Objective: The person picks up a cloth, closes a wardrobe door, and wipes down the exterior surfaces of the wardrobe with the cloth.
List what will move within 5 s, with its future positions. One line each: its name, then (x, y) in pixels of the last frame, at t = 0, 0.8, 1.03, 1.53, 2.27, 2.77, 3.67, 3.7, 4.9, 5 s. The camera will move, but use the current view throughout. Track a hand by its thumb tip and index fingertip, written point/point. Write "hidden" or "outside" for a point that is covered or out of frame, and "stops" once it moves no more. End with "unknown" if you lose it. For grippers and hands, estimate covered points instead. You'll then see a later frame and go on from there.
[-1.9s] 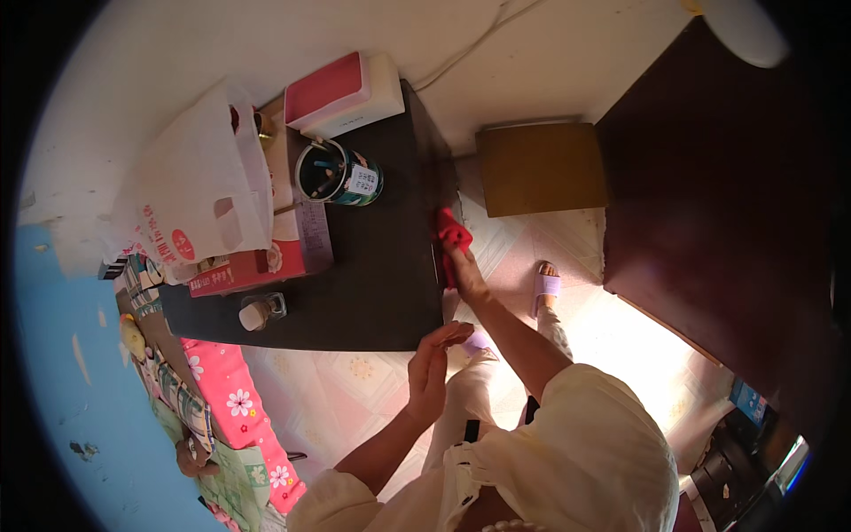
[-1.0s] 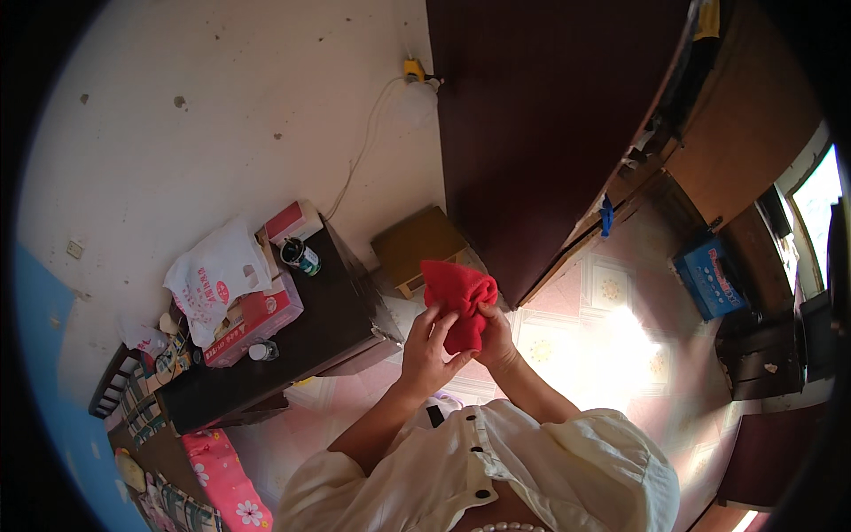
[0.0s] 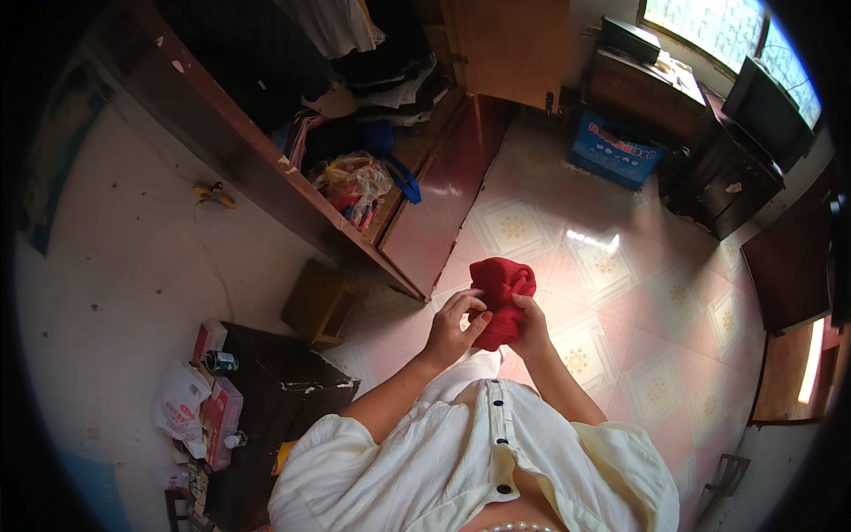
red cloth: (501, 297) (506, 172) (492, 152) (489, 116) (515, 108) (537, 131) (591, 71) (591, 68) (521, 109) (514, 105)
maroon wardrobe door with stickers: (512, 43) (512, 43) (512, 43) (512, 43) (512, 43) (512, 43) (512, 43) (512, 43) outside outside
left hand: (491, 319)/(481, 305) (499, 166)/(487, 142) (472, 137)/(471, 131) (492, 88)/(490, 85) (519, 80)/(516, 80) (520, 127)/(506, 125) (508, 148)/(495, 146) (511, 140)/(499, 137) (417, 54)/(400, 50) (409, 53)/(395, 50)
right hand: (515, 295)/(494, 287) (520, 171)/(504, 165) (510, 145)/(492, 142) (492, 116)/(491, 117) (510, 107)/(495, 112) (543, 111)/(522, 119) (603, 61)/(583, 55) (601, 59)/(582, 53) (525, 94)/(510, 96) (520, 91)/(508, 94)

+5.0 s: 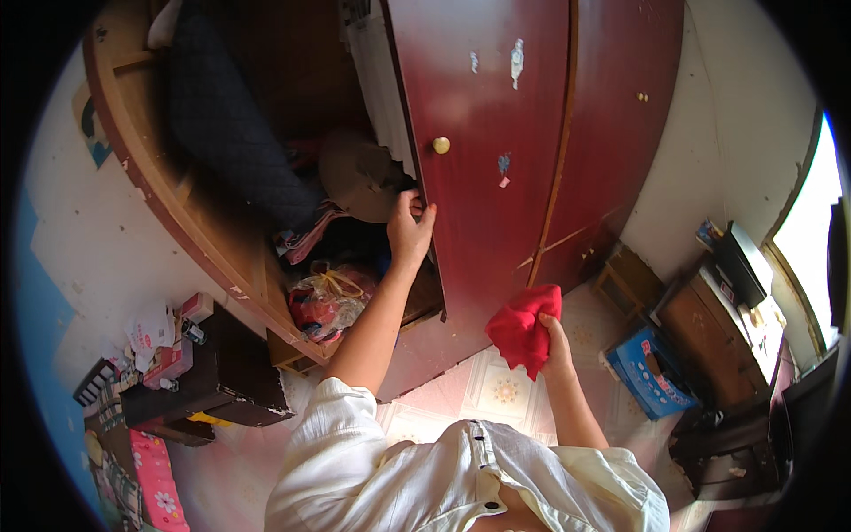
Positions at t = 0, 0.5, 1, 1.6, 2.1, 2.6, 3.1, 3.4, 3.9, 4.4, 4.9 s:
red cloth: (524, 327) (501, 317) (494, 247) (540, 117) (433, 12) (434, 69) (419, 78) (416, 81) (428, 64) outside (457, 108)
left hand: (434, 206)/(421, 194) (421, 190)/(415, 185) (485, 238)/(472, 224) (453, 205)/(450, 195) (417, 134)/(377, 101) (423, 117)/(422, 76) (583, 268)/(584, 264) (527, 274)/(531, 274) (415, 108)/(427, 60) outside (427, 131)/(436, 91)
right hand: (542, 316)/(530, 307) (511, 291)/(503, 293) (508, 233)/(492, 233) (553, 146)/(536, 121) (408, 34)/outside (402, 117)/(386, 79) (407, 117)/(382, 79) (403, 116)/(380, 81) (397, 113)/(389, 66) outside (433, 135)/(434, 97)

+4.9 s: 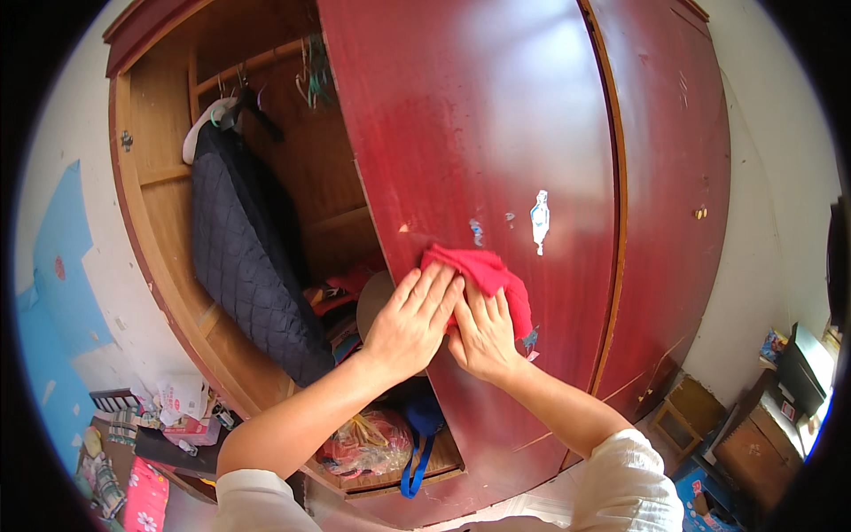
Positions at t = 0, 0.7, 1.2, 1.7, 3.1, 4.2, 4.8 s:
red cloth: (479, 286) (560, 129) (598, 137) (605, 115) outside outside (375, 47)
left hand: (444, 313)/(453, 268) (523, 161)/(528, 110) (559, 160)/(578, 114) (563, 128)/(583, 89) (538, 107)/(538, 62) (389, 98)/(377, 62) (367, 152)/(369, 135)
right hand: (452, 317)/(452, 273) (531, 167)/(535, 122) (563, 168)/(578, 121) (570, 136)/(585, 92) outside outside (339, 86)/(315, 44)

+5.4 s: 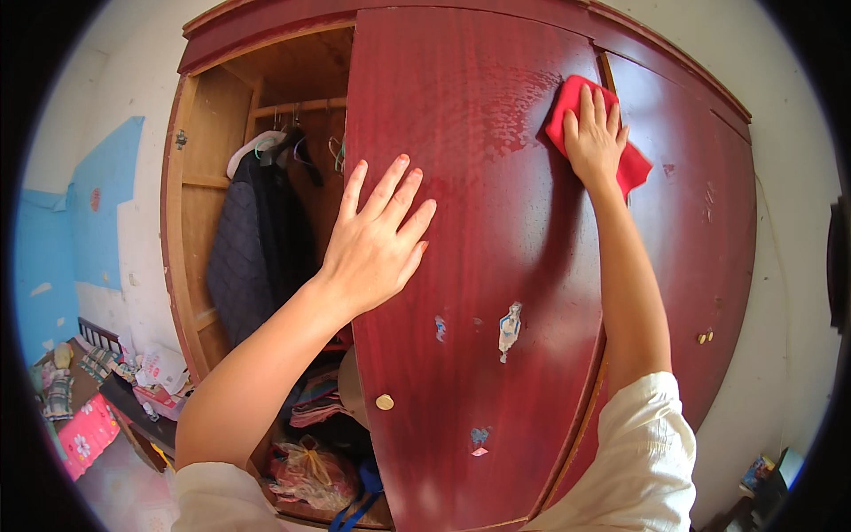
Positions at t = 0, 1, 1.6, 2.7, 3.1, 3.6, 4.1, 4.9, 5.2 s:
red cloth: (594, 133) (556, 206) (455, 187) (567, 268) (555, 348) (544, 399) (557, 259) (467, 79) (437, 47)
left hand: (420, 244)/(429, 207) (425, 231)/(425, 206) (424, 252)/(440, 204) (517, 314)/(525, 281) (517, 387)/(526, 364) (501, 434)/(516, 413) (497, 296)/(517, 256) (307, 202)/(327, 165) (214, 181)/(220, 149)
right hand: (564, 112)/(585, 86) (502, 214)/(537, 158) (423, 237)/(404, 180) (518, 285)/(546, 233) (514, 380)/(529, 334) (520, 439)/(516, 401) (505, 292)/(529, 228) (418, 64)/(445, 34) (396, 29)/(416, 10)

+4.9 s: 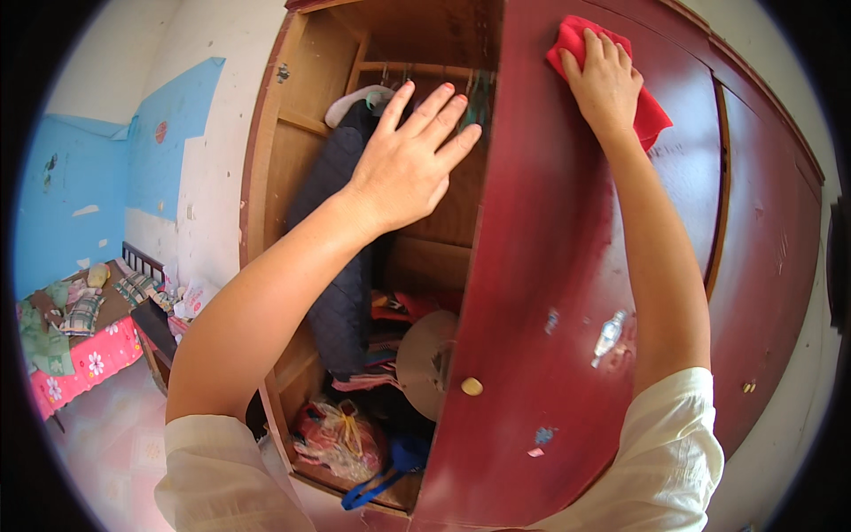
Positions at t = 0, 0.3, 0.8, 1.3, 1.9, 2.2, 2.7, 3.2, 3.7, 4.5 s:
red cloth: (608, 80) (584, 41) outside outside outside outside outside outside outside (661, 10)
left hand: (440, 161)/(473, 128) (320, 122)/(334, 90) (300, 117)/(306, 93) (305, 120)/(314, 97) (304, 116)/(308, 100) (301, 117)/(306, 103) (299, 118)/(308, 102) (293, 114)/(301, 101) (386, 114)/(390, 82) (506, 153)/(505, 108)
right hand: (563, 52)/(591, 30) (544, 12)/outside outside outside outside outside outside outside outside (656, 23)/outside

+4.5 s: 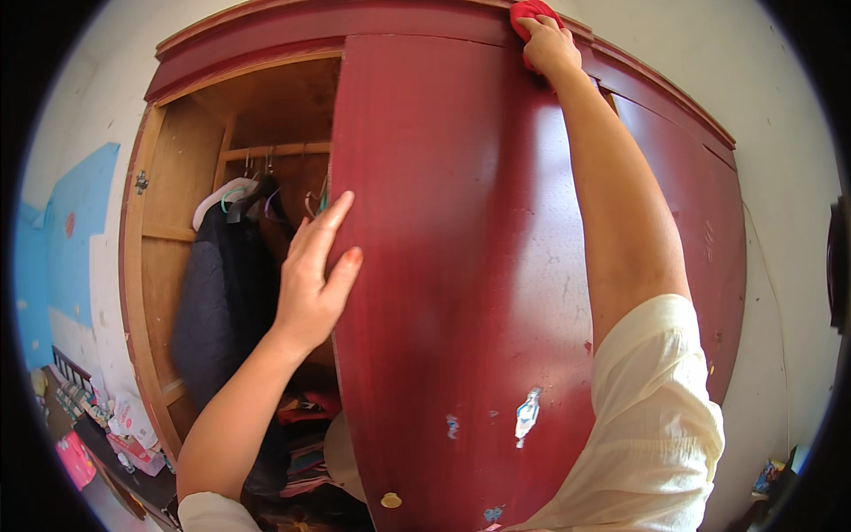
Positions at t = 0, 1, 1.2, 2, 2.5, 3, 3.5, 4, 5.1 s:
red cloth: (537, 27) (514, 34) (535, 46) (637, 83) (615, 89) (664, 101) (692, 120) (650, 95) (705, 133)
left hand: (356, 252)/(347, 197) (360, 248)/(345, 193) (351, 244)/(338, 192) (640, 255)/(647, 218) (644, 238)/(652, 198) (657, 218)/(653, 191) (683, 209)/(682, 179) (679, 215)/(679, 185) (708, 220)/(711, 197)
right hand: (531, 43)/(519, 19) (512, 43)/(493, 24) (534, 50)/(516, 31) (624, 83)/(616, 70) (598, 78)/(590, 62) (662, 102)/(656, 89) (684, 126)/(680, 113) (647, 110)/(636, 89) (702, 136)/(698, 122)

